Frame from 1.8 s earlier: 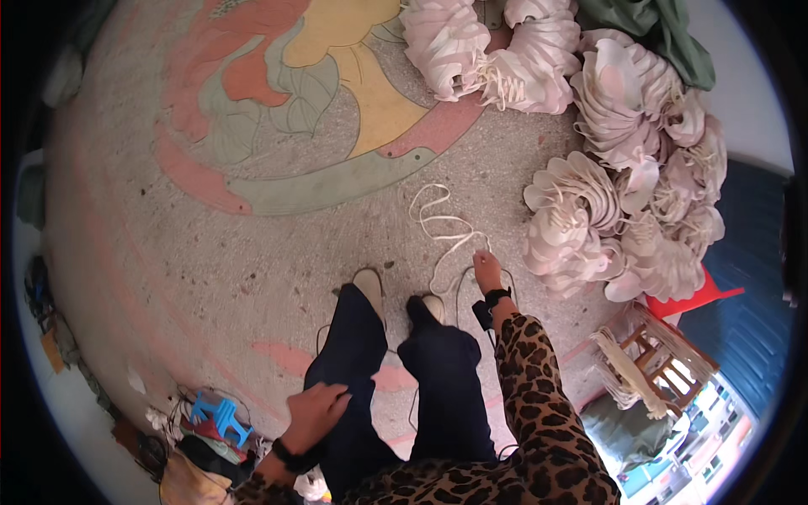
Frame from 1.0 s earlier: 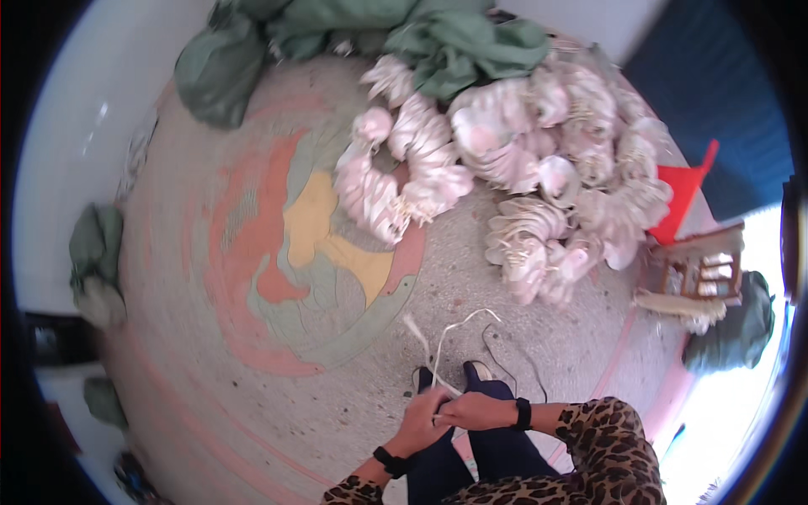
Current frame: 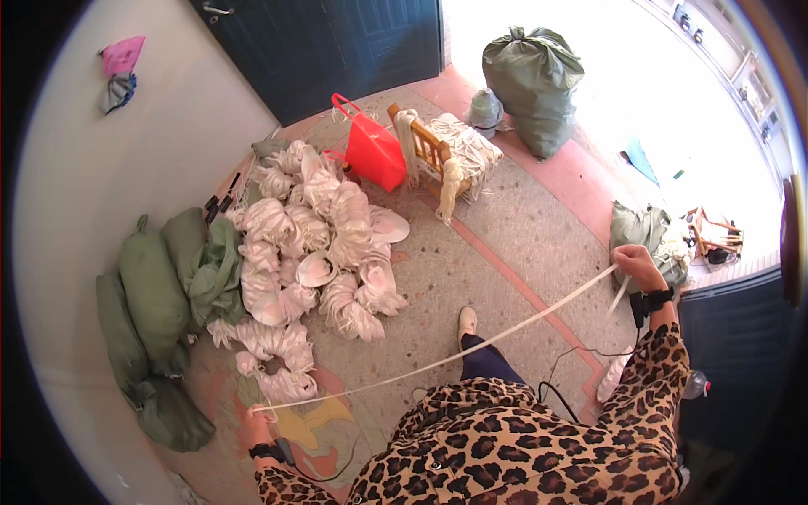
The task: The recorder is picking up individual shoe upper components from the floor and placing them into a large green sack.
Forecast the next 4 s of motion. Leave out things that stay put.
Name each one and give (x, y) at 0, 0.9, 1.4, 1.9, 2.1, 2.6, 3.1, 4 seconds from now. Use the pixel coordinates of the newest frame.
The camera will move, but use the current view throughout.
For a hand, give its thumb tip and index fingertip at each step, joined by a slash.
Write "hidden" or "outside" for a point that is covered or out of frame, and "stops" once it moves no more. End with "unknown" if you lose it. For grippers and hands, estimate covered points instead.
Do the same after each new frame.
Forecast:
white fabric string: (448, 360) (448, 152) (437, 177) hidden hidden hidden hidden (429, 111)
left hand: (257, 406)/(262, 406) (280, 242)/(285, 247) (336, 249)/(317, 252) (452, 273)/(448, 281) (476, 264)/(472, 272) (465, 294)/(469, 300) (458, 211)/(456, 220) (357, 170)/(359, 174)
right hand: (614, 256)/(615, 264) (586, 82)/(584, 79) (541, 137)/(539, 139) outside (482, 25)/(477, 23) (502, 95)/(505, 96) (433, 164)/(433, 163) (502, 71)/(504, 77)

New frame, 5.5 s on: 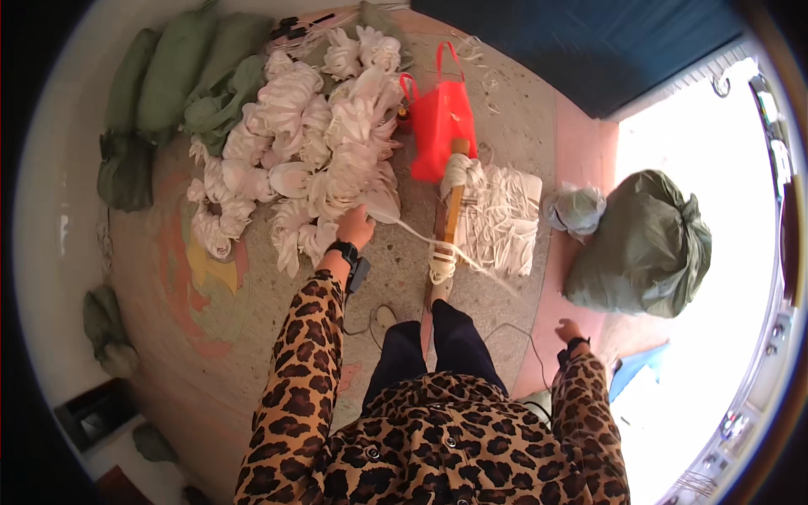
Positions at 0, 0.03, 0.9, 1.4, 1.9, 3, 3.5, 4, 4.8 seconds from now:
full tied green sack: (125, 174) (125, 174) (125, 174) (125, 174) (125, 174) (125, 174) (125, 174) (133, 159) (134, 165)
left hand: (376, 215)/(370, 211) (371, 221)/(365, 215) (321, 422)/(319, 420) (253, 348)/(255, 342) (209, 358)/(212, 361) (112, 246)/(114, 245) (104, 180)/(106, 181) (113, 162)/(113, 156) (116, 158)/(118, 153)
right hand: (556, 330)/(560, 322) (552, 327)/(558, 318) (394, 305)/(398, 300) (264, 295)/(268, 293) (188, 266)/(194, 264) (143, 185)/(147, 187) (125, 178)/(126, 180) (115, 180)/(124, 179) (117, 176)/(118, 181)

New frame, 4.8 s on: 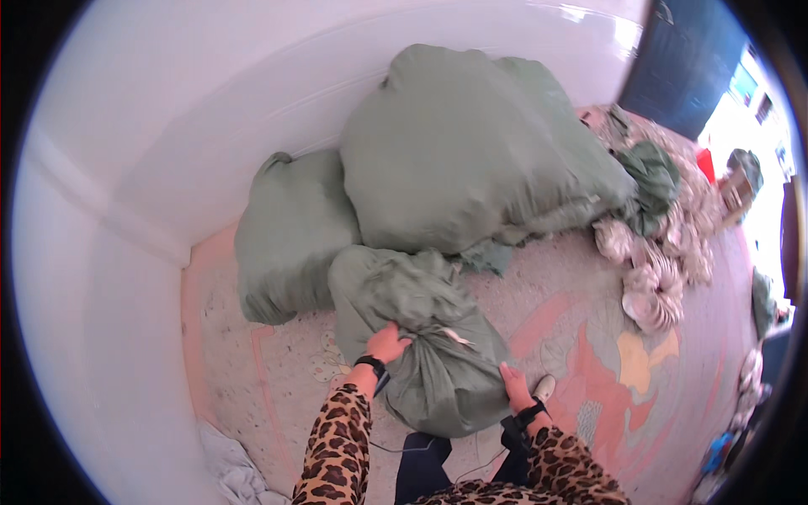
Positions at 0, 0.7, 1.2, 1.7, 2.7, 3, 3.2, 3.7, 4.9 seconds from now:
full tied green sack: (427, 347) (441, 360) (558, 291) (567, 283) stops
empty green woven sack: (648, 186) (648, 186) (648, 186) (648, 186) (648, 186) (648, 186) (648, 186) (648, 186) (704, 240)
left hand: (408, 340)/(395, 327) (434, 430)/(425, 405) (507, 282)/(507, 282) (583, 300)/(580, 300) (693, 275)/(691, 277) (715, 280)/(711, 281) (712, 277)/(709, 278) (718, 263)/(718, 268) (725, 239)/(718, 240)
right hand: (505, 362)/(504, 373) (568, 406)/(563, 400) (668, 284)/(666, 281) (684, 440)/(682, 441) unknown

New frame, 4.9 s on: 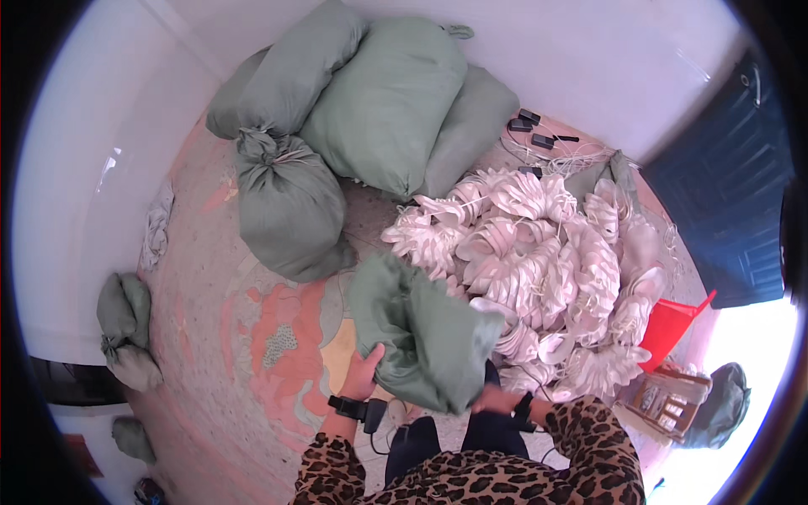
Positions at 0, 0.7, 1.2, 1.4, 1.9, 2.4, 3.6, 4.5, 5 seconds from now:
empty green woven sack: (420, 335) (286, 374) (357, 354) (360, 353) (380, 278) (346, 362) (361, 350) (396, 394) (382, 346)
left hand: (377, 348)/(382, 339) (182, 411)/(192, 401) (247, 438)/(219, 411) (308, 466)/(269, 436) (233, 475)/(218, 448) (270, 461)/(250, 438) (196, 418)/(192, 404) (299, 480)/(315, 475) (279, 395)/(298, 389)
right hand: (469, 412)/(464, 405) (380, 410)/(370, 394) (339, 495)/(331, 470) outside/(215, 482) (300, 476)/(298, 447) (237, 436)/(224, 428) (359, 413)/(339, 413) outside/(362, 498) (372, 459)/(407, 425)

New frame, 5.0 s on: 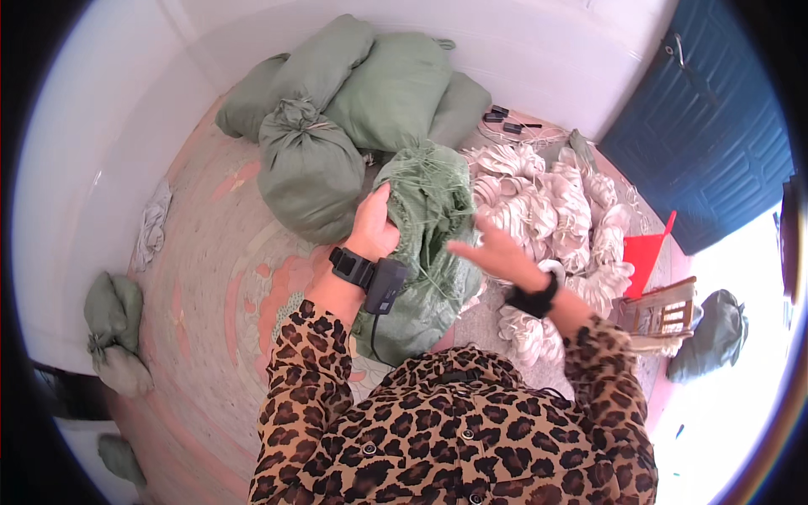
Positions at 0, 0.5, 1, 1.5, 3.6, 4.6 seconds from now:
empty green woven sack: (420, 246) (401, 271) (404, 254) (445, 233) (553, 265) (540, 235)
left hand: (392, 184)/(407, 178) (302, 243)/(308, 232) (341, 280)/(354, 306) (372, 208)/(382, 203) (463, 175)/(480, 173) (502, 152)/(506, 167)
right hand: (462, 240)/(479, 220) (513, 225)/(499, 221) (504, 174)/(478, 172) (527, 272)/(513, 252) (683, 246)/(677, 237) (650, 178)/(652, 170)

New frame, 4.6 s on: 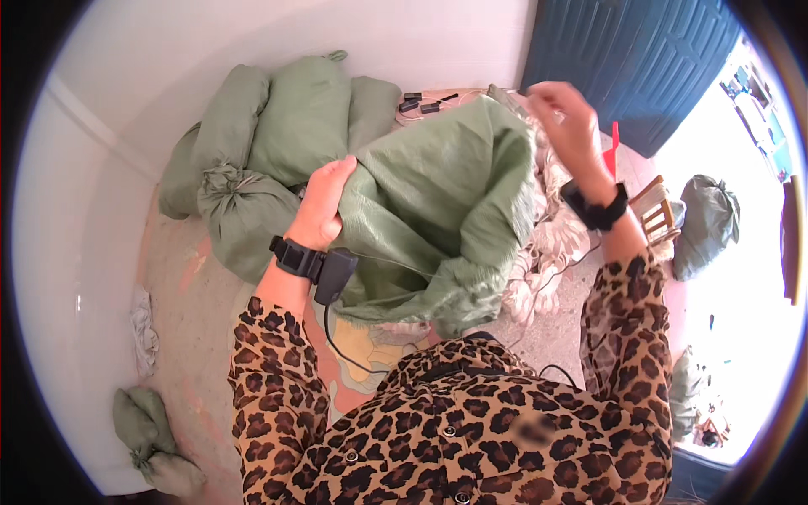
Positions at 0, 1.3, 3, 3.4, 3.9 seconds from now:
empty green woven sack: (432, 215) (405, 252) (309, 250) (303, 259) (254, 277)
left hand: (357, 155)/(371, 166) (352, 274)/(343, 263) (225, 171)/(252, 168) (165, 209)/(181, 201) (112, 234)/(131, 225)
right hand: (535, 103)/(536, 94) (471, 152)/(466, 182) (409, 251)/(390, 226) (428, 332)/(422, 331) (331, 242)/(344, 235)

